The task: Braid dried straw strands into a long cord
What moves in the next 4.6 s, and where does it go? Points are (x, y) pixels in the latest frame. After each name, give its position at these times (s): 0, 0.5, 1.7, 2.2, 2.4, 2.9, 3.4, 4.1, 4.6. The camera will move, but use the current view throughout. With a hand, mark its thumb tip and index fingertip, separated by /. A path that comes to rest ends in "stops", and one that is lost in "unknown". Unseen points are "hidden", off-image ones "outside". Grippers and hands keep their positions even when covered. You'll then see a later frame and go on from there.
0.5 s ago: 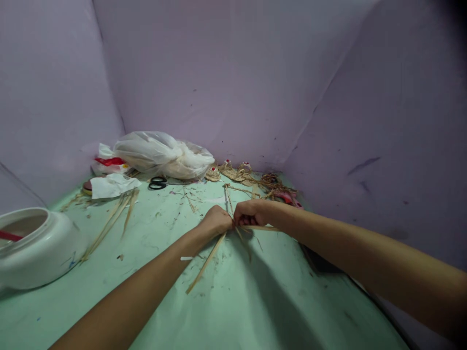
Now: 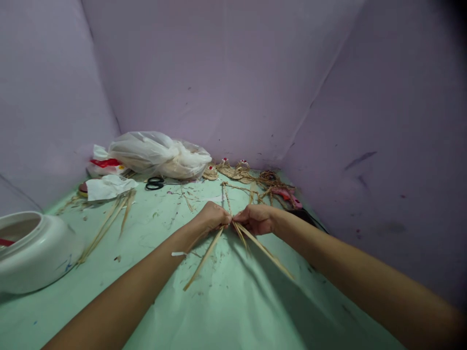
left hand: (229, 221)/(229, 225) (228, 224)/(230, 229) (233, 223)/(231, 225) (235, 223)/(233, 227) (230, 227)/(230, 229) (229, 230)/(228, 232) (245, 234)/(243, 235) (229, 230)/(230, 237) (230, 232)/(233, 234)
right hand: (234, 222)/(233, 222) (234, 225)/(235, 222) (235, 223)/(238, 225) (238, 223)/(238, 225) (235, 224)/(236, 228) (235, 226)/(237, 226) (237, 228)/(238, 226) (234, 227)/(232, 229) (238, 239)/(235, 237)

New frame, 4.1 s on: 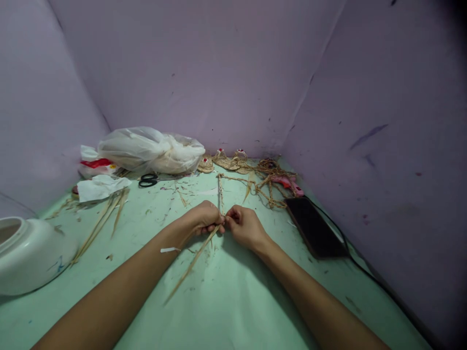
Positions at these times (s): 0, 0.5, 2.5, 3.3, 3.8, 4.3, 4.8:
right hand: (228, 220)/(227, 222) (231, 232)/(229, 231) (226, 220)/(227, 222) (228, 213)/(229, 217) (227, 217)/(227, 214) (227, 215)/(228, 210) (225, 211)/(227, 211)

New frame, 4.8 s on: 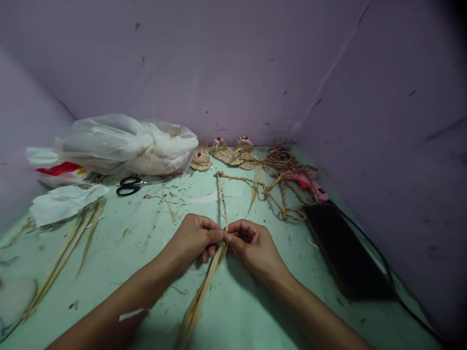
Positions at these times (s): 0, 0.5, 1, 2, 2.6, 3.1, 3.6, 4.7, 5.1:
straight dried straw strand: hidden hidden hidden (211, 307) (219, 305) (210, 304) (240, 306) (222, 308) (219, 307)
tapered dried straw strand: hidden hidden hidden (273, 310) (266, 326) stops
right hand: (221, 238)/(225, 234) (224, 239)/(223, 233) (229, 239)/(227, 230) (230, 239)/(229, 235) (229, 236)/(232, 239) (228, 235)/(228, 238) (224, 243)/(231, 250) (231, 247)/(225, 253) (238, 234)/(233, 233)

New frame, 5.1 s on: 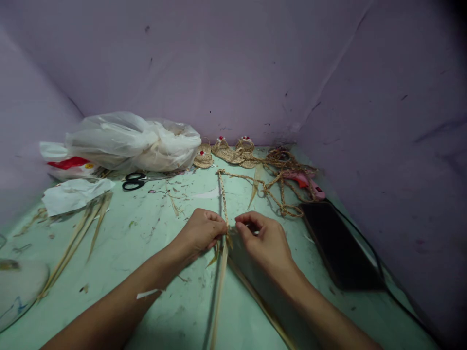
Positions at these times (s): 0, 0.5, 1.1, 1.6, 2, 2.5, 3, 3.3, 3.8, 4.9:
straight dried straw strand: (220, 292) (215, 292) (247, 266) (270, 247) (285, 234) (291, 234) stops
tapered dried straw strand: (259, 300) (259, 300) (259, 300) (259, 300) (259, 300) (222, 266) (231, 237) (233, 235) (235, 235) (278, 262)
right hand: (238, 227)/(233, 226) (229, 228)/(231, 232) (231, 231)/(227, 232) (229, 227)/(228, 226) (248, 225)/(242, 220) (240, 270)/(238, 274) (236, 230)/(234, 235) (232, 231)/(234, 238) (236, 229)/(235, 235) (228, 243)/(224, 246)

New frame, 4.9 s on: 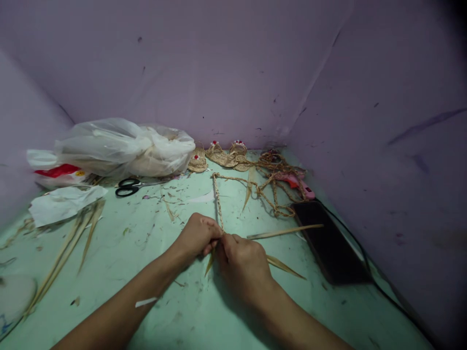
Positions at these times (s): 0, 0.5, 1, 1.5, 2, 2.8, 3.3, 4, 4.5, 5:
straight dried straw strand: (285, 231) (285, 231) (285, 231) (285, 231) (285, 231) (285, 231) (285, 231) (285, 231) (337, 212) (153, 252)
tapered dried straw strand: (271, 261) (277, 263) (270, 270) (262, 278) (254, 285) (281, 289) (188, 297) (190, 299) (194, 301) (199, 304)
left hand: (220, 235)/(222, 241) (219, 237)/(221, 240) (215, 236)/(219, 243) (215, 241)/(212, 252) (219, 227)/(221, 231) (211, 239)/(214, 244) (213, 238)/(214, 240) (200, 220)/(199, 225) (301, 221)/(305, 221) (160, 244)/(161, 266)
right hand: (224, 246)/(221, 249) (229, 250)/(225, 258) (222, 233)/(223, 241) (222, 234)/(223, 235) (220, 233)/(223, 232) (223, 252)/(220, 256) (220, 228)/(219, 229) (215, 238)/(215, 242) unknown

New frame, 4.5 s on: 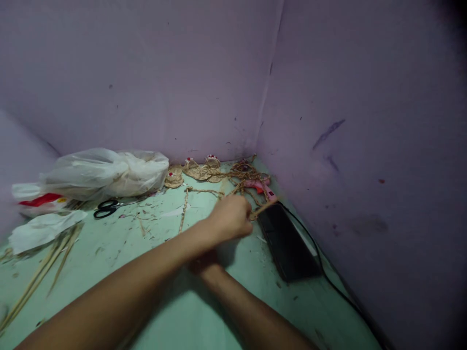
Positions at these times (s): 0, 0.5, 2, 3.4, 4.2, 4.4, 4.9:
straight dried straw strand: (255, 214) (107, 262) (124, 290) (145, 300) (142, 296) stops
tapered dried straw strand: (145, 307) (146, 306) (149, 302) (173, 301) (189, 297) (193, 297) (210, 291)
left hand: (247, 225)/(249, 224) (123, 259)/(122, 278) (170, 247)/(163, 260) (177, 247)/(169, 251) (179, 249)/(170, 250) (180, 250)/(171, 249) (176, 246)/(175, 253)

